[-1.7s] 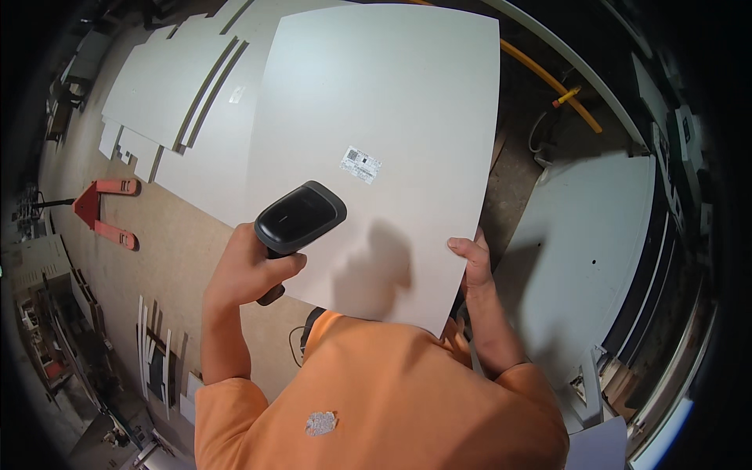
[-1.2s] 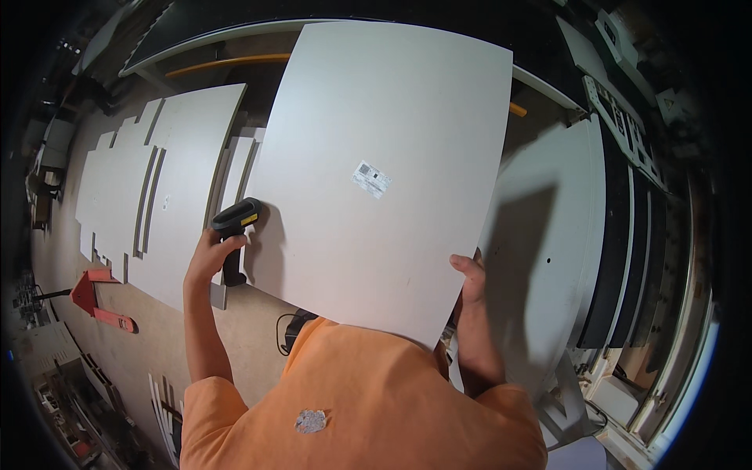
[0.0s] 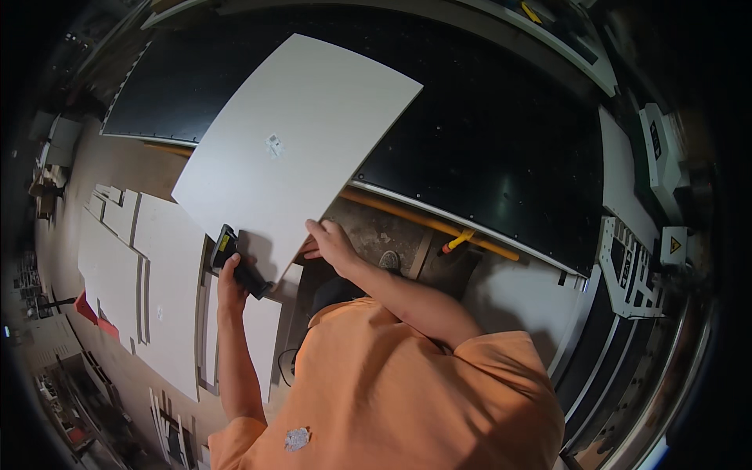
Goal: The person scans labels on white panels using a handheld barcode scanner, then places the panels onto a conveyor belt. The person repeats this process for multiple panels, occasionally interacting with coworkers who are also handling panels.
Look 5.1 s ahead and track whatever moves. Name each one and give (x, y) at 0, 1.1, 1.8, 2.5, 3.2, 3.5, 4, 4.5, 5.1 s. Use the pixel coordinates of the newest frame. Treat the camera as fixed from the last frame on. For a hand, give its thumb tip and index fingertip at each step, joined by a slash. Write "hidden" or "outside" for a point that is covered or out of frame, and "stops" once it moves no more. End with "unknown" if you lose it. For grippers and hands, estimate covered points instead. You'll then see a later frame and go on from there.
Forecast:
black handheld barcode scanner: (233, 257) (227, 161) (200, 154) (222, 151) (218, 159) (214, 153) (222, 159) (246, 150) (216, 143)
plain white panel with label: (288, 153) (256, 103) (231, 102) (209, 111) (222, 98) (224, 97) (223, 93) (208, 99) (192, 93)
yellow air blow gun: (461, 239) (549, 303) (388, 238) (397, 240) (522, 237) (591, 263) (627, 261) hidden hidden
left hand: (234, 255)/(240, 255) (229, 154)/(238, 161) (203, 147)/(211, 154) (227, 146)/(231, 148) (219, 152)/(229, 152) (216, 148)/(223, 148) (223, 152)/(233, 154) (256, 147)/(261, 151) (222, 137)/(227, 142)
right hand: (313, 225)/(307, 234) (549, 298)/(543, 289) (401, 260)/(387, 260) (406, 258)/(392, 259) (514, 247)/(497, 250) (586, 262)/(568, 263) (627, 256)/(608, 253) (611, 232)/(609, 238) (562, 236)/(568, 245)

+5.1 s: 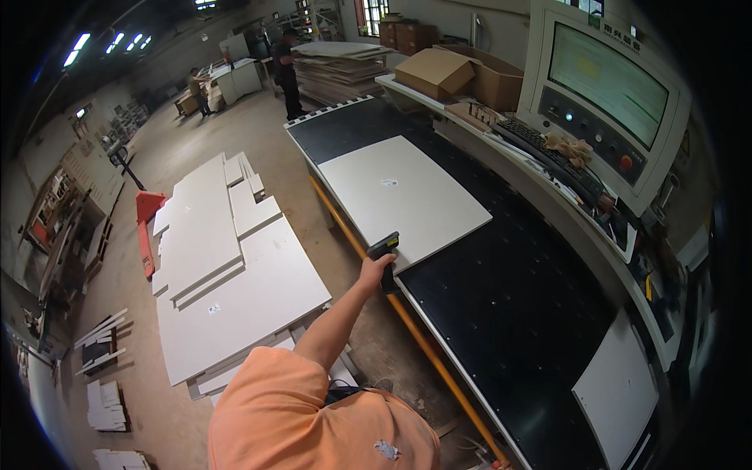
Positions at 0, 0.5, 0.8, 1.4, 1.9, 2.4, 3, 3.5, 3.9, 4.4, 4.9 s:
black handheld barcode scanner: (384, 253) (355, 227) (357, 227) (350, 227) (347, 227) (351, 227) (358, 227) (353, 230) (350, 233) stops
plain white panel with label: (397, 196) (381, 177) (378, 172) (390, 172) (395, 172) (385, 170) (375, 170) (378, 168) (386, 168) stops
white panel with drilled holes and groove: (619, 388) (619, 388) (604, 357) (600, 351) (581, 338) (568, 324) (552, 306) stops
left hand: (393, 254)/(391, 258) (364, 229)/(364, 232) (365, 227)/(365, 230) (358, 226)/(357, 231) (353, 224)/(354, 231) (360, 227)/(360, 232) (366, 227)/(367, 231) (361, 230)/(362, 234) (358, 231)/(358, 234) stops
right hand: outside outside (580, 407)/(589, 413) (551, 342)/(565, 333) (507, 342)/(534, 319) unknown

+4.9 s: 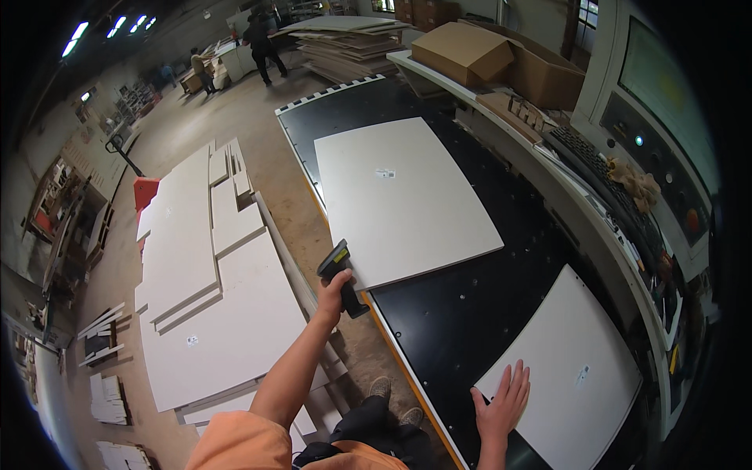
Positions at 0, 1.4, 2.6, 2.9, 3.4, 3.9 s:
black handheld barcode scanner: (338, 269) outside outside outside outside outside
white panel with drilled holes and groove: (570, 374) (522, 449) outside outside outside outside
left hand: (348, 271)/(348, 274) outside outside outside outside outside
right hand: (477, 392)/(511, 367) outside outside outside outside outside

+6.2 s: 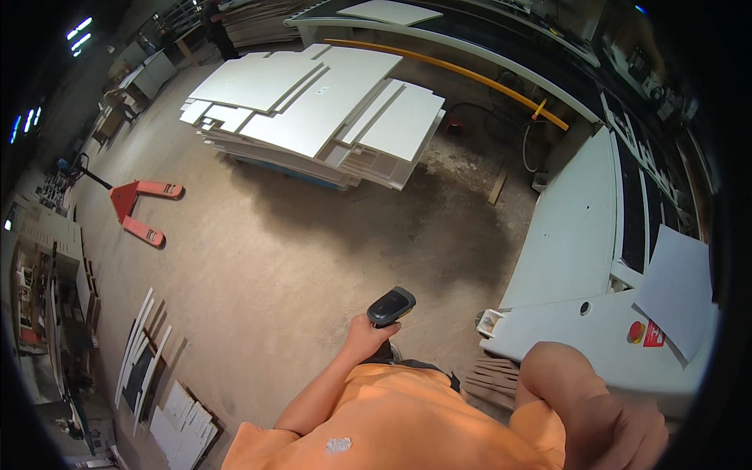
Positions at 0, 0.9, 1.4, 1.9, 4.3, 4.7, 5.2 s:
black handheld barcode scanner: (390, 309) (438, 153) (304, 163) (215, 184) (176, 71) (183, 63) (192, 51)
left hand: (396, 326)/(390, 323) (445, 156)/(437, 163) (310, 165)/(308, 176) (214, 185)/(212, 194) (173, 71)/(175, 76) (180, 62)/(182, 67) (187, 51)/(189, 55)

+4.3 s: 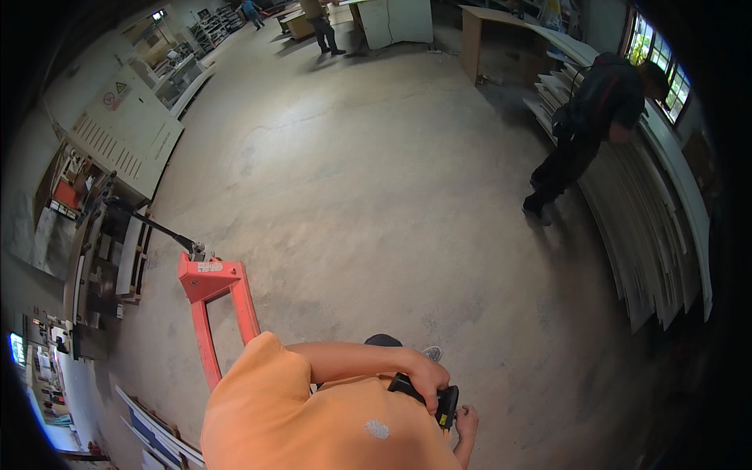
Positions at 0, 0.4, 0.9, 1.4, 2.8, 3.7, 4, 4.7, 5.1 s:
black handheld barcode scanner: (439, 403) (495, 333) (554, 285) (604, 320) (660, 278) (679, 216) (680, 204) (676, 202) (670, 254)
left hand: (430, 413)/(425, 394) (492, 343)/(480, 332) (548, 308)/(535, 304) (606, 329)/(593, 318) (658, 277)/(651, 272) (680, 219)/(679, 216) (681, 209)/(680, 207) (678, 207)/(675, 205) (671, 261)/(668, 262)
right hand: (458, 409)/(464, 406) (543, 334)/(543, 332) (503, 373)/(501, 377) (563, 380)/(560, 380) (635, 307)/(634, 307) (684, 222)/(684, 220) (685, 225)/(685, 224) (683, 219)/(684, 217) (646, 296)/(646, 299)

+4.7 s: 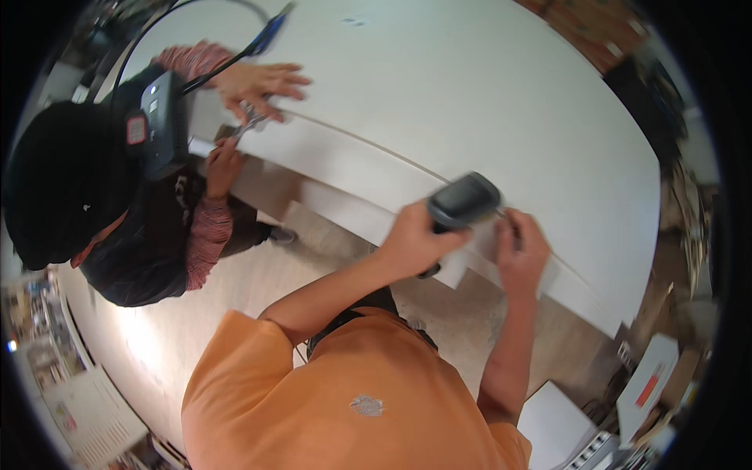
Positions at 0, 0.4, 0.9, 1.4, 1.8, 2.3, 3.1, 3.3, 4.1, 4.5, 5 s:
black handheld barcode scanner: (461, 207) (462, 365) (515, 461) (561, 455) (576, 430) (582, 456) (559, 465) (554, 468) (545, 463) (497, 445) (435, 422)
plain white panel with label: hidden (601, 455) (601, 455) (601, 455) (601, 455) (593, 456) (577, 459) (567, 442) (554, 429) (554, 433) (558, 380)
left hand: (465, 236)/(460, 218) (467, 375)/(467, 361) (505, 469)/(507, 465) (556, 461)/(556, 457) (571, 440)/(571, 434) (581, 463)/(573, 460) outside/(553, 468) outside/(551, 469) outside/(533, 466) (495, 454)/(499, 439) (443, 429)/(436, 407)
right hand: (507, 223)/(508, 212) (450, 389)/(457, 382) (457, 444)/(461, 444) (525, 450)/(528, 449) (568, 462)/(572, 461) (589, 450)/(587, 455) (585, 458)/(588, 458) (582, 458)/(583, 460) (565, 469)/(560, 466) (584, 437)/(576, 437) (619, 352)/(612, 352)

